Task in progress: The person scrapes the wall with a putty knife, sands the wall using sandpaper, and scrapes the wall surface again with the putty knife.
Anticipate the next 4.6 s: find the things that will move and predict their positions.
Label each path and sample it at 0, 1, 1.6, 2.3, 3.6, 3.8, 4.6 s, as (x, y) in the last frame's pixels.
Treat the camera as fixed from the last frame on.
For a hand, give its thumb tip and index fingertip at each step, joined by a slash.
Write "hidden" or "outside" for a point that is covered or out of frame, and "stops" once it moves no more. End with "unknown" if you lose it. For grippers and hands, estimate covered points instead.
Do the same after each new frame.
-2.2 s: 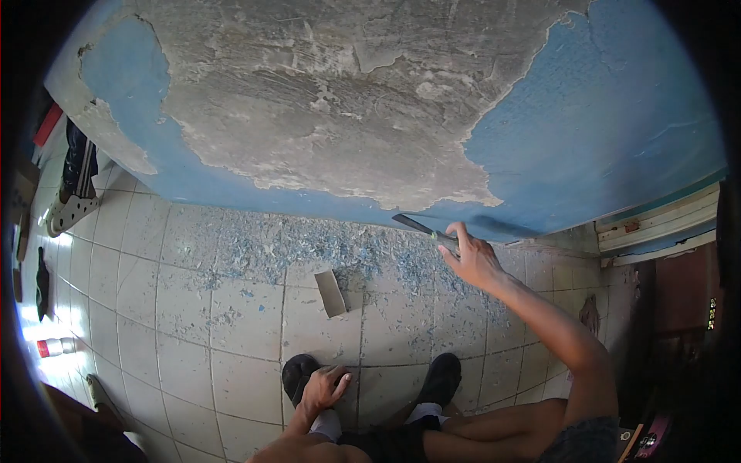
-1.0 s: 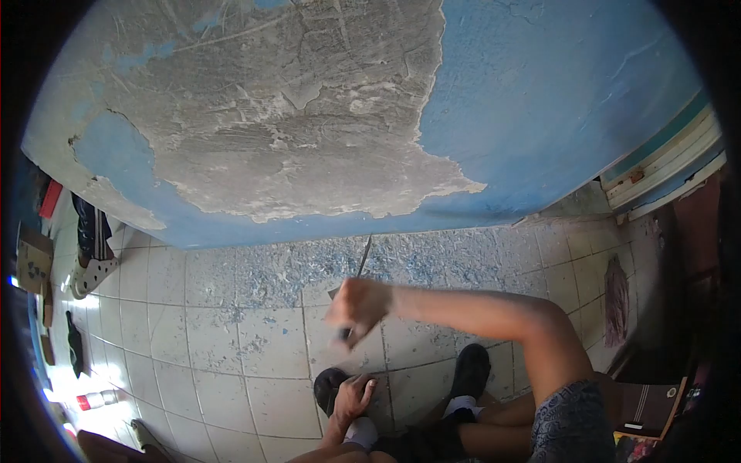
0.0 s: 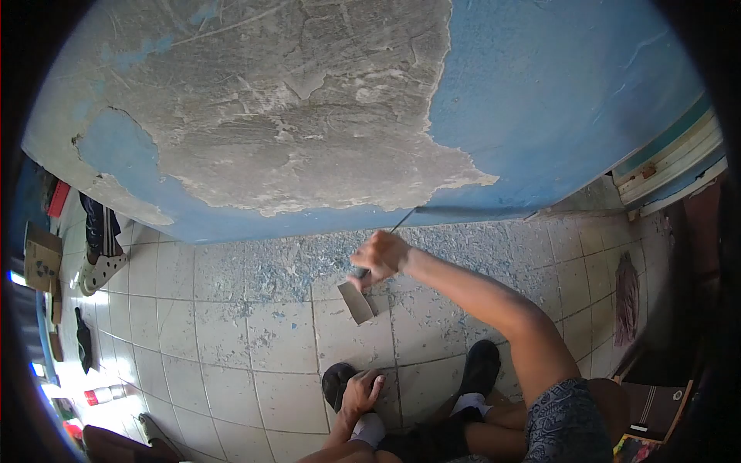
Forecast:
putty knife with grey-green handle: (387, 237) (371, 266) (378, 249) (370, 270) (379, 270) (359, 281) (318, 264)
right hand: (353, 297)/(368, 276) (355, 312)/(366, 290) (358, 308)/(369, 289) (355, 314)/(369, 291) (345, 306)/(356, 300) (324, 318)/(334, 310) (294, 301)/(311, 294)

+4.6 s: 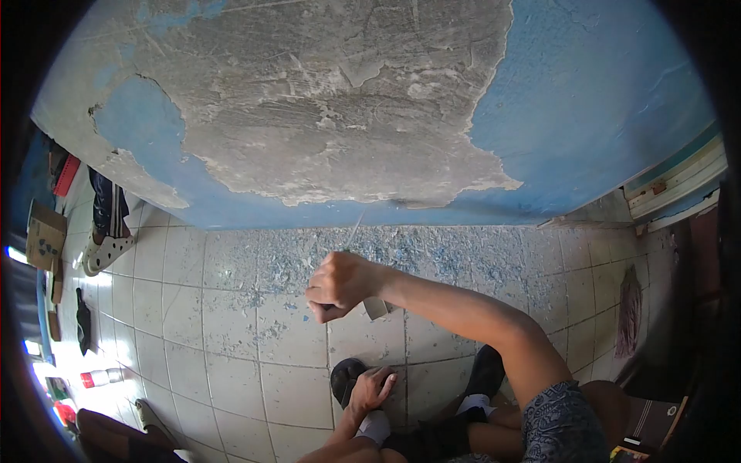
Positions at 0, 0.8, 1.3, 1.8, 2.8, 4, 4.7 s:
putty knife with grey-green handle: (343, 257) (362, 243) (415, 247) (407, 220) (348, 249) (347, 245) (339, 271)
right hand: (316, 293)/(333, 287) (328, 288)/(347, 277) (442, 298)/(414, 288) (404, 216)/(400, 232) (320, 300)/(334, 292) (320, 298)/(333, 288) (318, 316)/(328, 307)

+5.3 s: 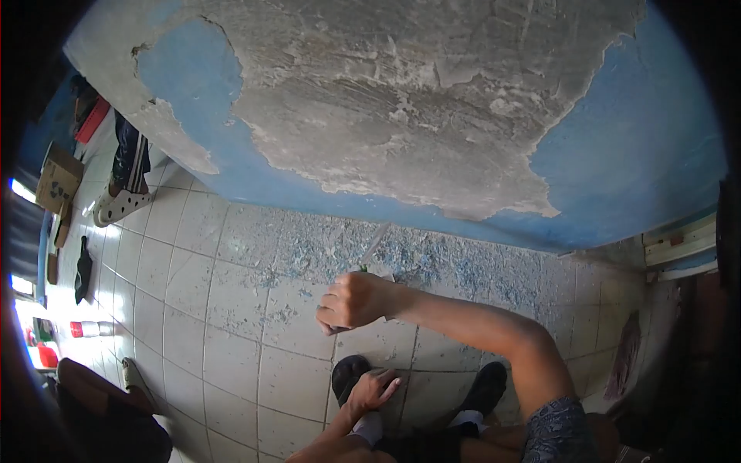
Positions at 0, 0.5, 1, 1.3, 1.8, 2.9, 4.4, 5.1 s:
putty knife with grey-green handle: (360, 270) (389, 252) (391, 244) (405, 233) (394, 240) (395, 246) (392, 245) (404, 246)
right hand: (332, 313)/(344, 303) (350, 293)/(361, 287) (349, 298)/(362, 291) (360, 269)/(372, 266) (351, 294)/(362, 288) (356, 294)/(369, 289) (351, 287)/(363, 282) (361, 281)/(376, 278)

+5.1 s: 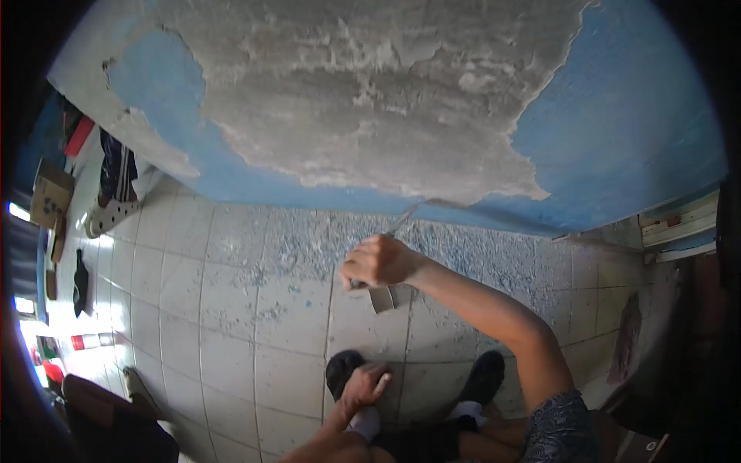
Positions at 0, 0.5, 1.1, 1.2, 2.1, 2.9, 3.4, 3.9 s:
putty knife with grey-green handle: (386, 236) (400, 221) (385, 229) (372, 257) (379, 235) (390, 226) (391, 229) (411, 262)
right hand: (343, 275)/(359, 271) (351, 253)/(365, 250) (344, 268)/(354, 268) (340, 289)/(351, 286) (348, 291)/(358, 287) (348, 299)/(354, 297) (353, 280)/(365, 278) (387, 291)/(399, 288)

